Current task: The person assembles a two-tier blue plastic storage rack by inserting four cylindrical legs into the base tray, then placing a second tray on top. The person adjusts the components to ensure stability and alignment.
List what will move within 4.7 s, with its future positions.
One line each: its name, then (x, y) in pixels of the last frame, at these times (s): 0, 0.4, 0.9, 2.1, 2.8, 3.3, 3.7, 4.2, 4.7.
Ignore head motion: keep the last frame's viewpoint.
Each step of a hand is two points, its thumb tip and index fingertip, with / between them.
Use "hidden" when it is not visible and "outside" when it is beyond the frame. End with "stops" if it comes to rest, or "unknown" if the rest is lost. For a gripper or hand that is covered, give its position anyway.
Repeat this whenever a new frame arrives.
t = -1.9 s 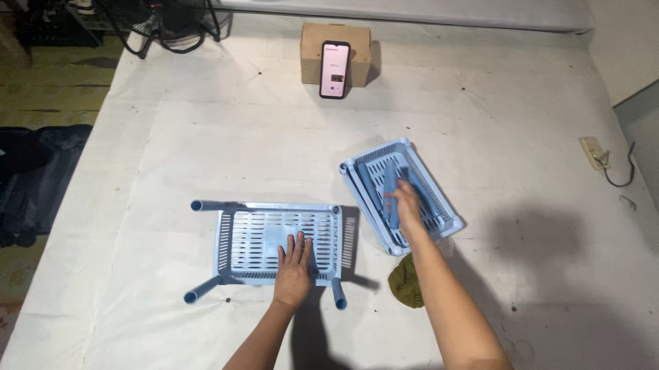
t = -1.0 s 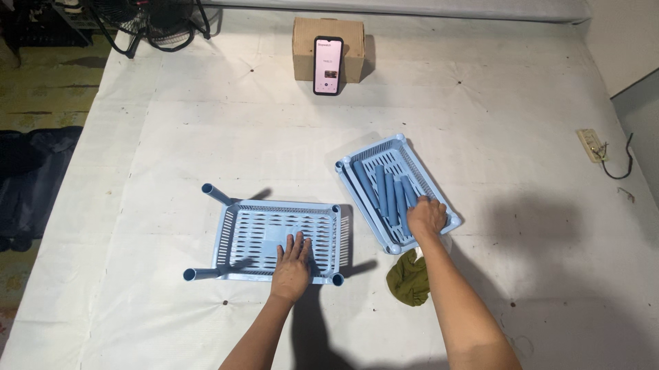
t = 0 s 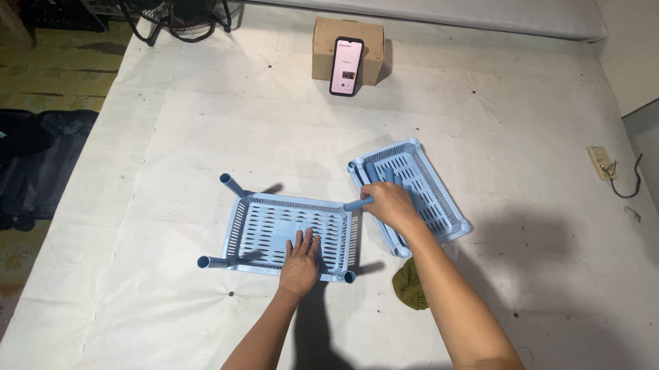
right hand: (365, 210)/(364, 201) (357, 201)/(353, 199) (352, 203)/(350, 199) (351, 197)/(350, 191) (340, 202)/(346, 204) (341, 205)/(341, 211) (340, 200)/(341, 208) (342, 200)/(341, 204) (347, 215)/(355, 199)

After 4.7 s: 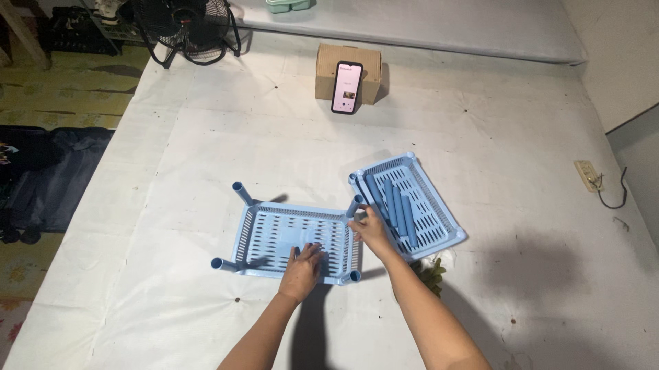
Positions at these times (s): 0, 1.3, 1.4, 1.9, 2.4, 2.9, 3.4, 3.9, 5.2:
blue slotted tray holding spare legs: (411, 207) (411, 210) (411, 208) (413, 208) (431, 198) (405, 193) (404, 206) (399, 200) (441, 211)
left hand: (318, 265)/(323, 252) (319, 273)/(322, 267) (321, 270)/(327, 261) (329, 252)/(331, 247) (322, 257)/(324, 253) (322, 254)/(325, 250) stops
right hand: (349, 223)/(357, 209) (416, 253)/(415, 253) (413, 251)/(412, 253) (415, 253)/(416, 250) (431, 244)/(430, 240) (409, 237)/(411, 236) (412, 253)/(417, 247) (407, 247)/(407, 240) (430, 242)/(421, 245)

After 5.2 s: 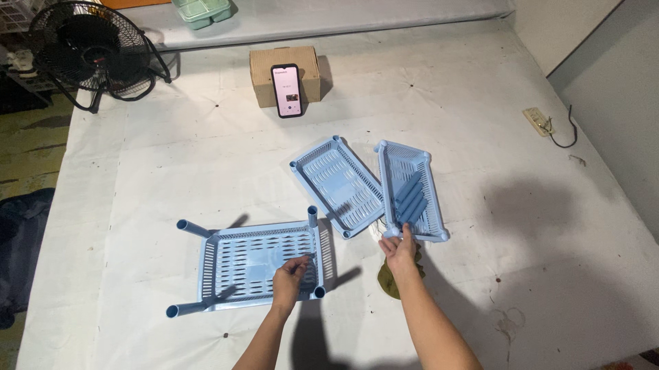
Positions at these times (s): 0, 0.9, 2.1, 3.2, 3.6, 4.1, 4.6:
empty blue slotted tray: (339, 186) (339, 186) (338, 169) (266, 209) (268, 214) (293, 186) (316, 182)
left hand: (304, 265)/(307, 259) (302, 267)/(304, 262) (296, 268)/(299, 262) (257, 290)/(261, 281) (266, 310)/(266, 293) (266, 311)/(277, 298) (265, 309)/(269, 295)
right hand: (407, 225)/(400, 229) (370, 238)/(373, 223) (358, 218)/(357, 213) (333, 253)/(335, 245) (323, 252)/(329, 238) (342, 232)/(347, 226) (366, 228)/(359, 225)

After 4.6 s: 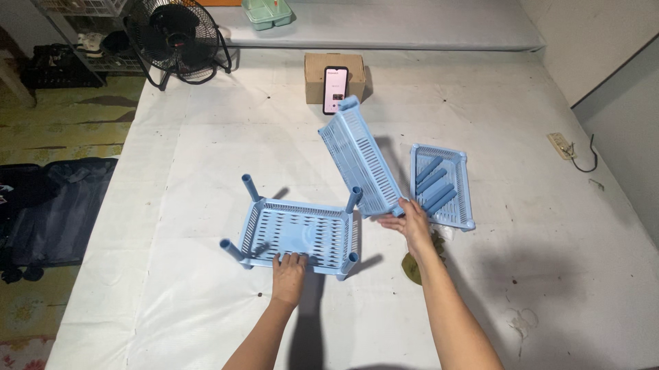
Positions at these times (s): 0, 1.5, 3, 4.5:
blue slotted base tray with legs: (299, 237) (307, 236) (305, 257) (305, 257)
empty blue slotted tray: (359, 159) (328, 168) (315, 207) (308, 216)
left hand: (298, 268)/(303, 257) (305, 255)/(311, 242) (243, 209)/(239, 201) (237, 215)/(234, 206)
right hand: (402, 200)/(393, 200) (385, 216)/(386, 209) (399, 223)/(397, 207) (372, 210)/(371, 194)

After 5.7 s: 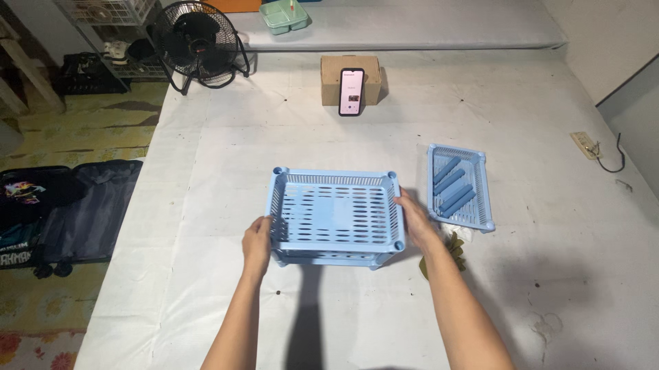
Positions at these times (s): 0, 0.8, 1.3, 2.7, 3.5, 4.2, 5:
blue slotted base tray with legs: (329, 259) (329, 259) (329, 259) (329, 259) (330, 245) stops
left hand: (268, 218)/(270, 218) (272, 208)/(276, 207) (273, 207)/(282, 210) (271, 209)/(281, 214) (267, 192)/(274, 182) (274, 190)/(279, 181) (280, 192)/(282, 184)
right hand: (396, 200)/(394, 186) (391, 196)/(390, 179) (396, 187)/(390, 180) (390, 186)/(384, 179) (394, 185)/(387, 179) stops

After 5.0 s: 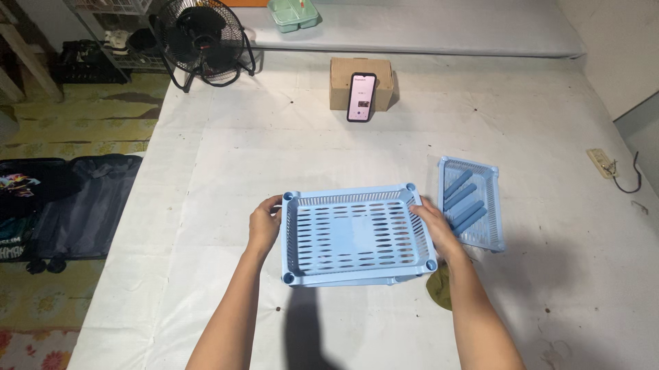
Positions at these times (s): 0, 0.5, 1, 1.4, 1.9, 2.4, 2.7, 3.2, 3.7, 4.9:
left hand: (285, 208)/(287, 199) (288, 208)/(288, 199) (287, 207)/(287, 199) (286, 206)/(285, 198) (285, 205)/(282, 202) (275, 199)/(282, 192) (284, 204)/(282, 197) (284, 204)/(285, 199) (284, 204)/(281, 196) (306, 257)/(314, 245)
right hand: (412, 208)/(403, 204) (412, 209)/(405, 200) (411, 212)/(403, 205) (408, 213)/(403, 200) (407, 213)/(404, 200) (403, 207)/(408, 186) (405, 211)/(409, 189) (406, 214)/(410, 192) (404, 213)/(408, 191) (425, 248)/(419, 244)

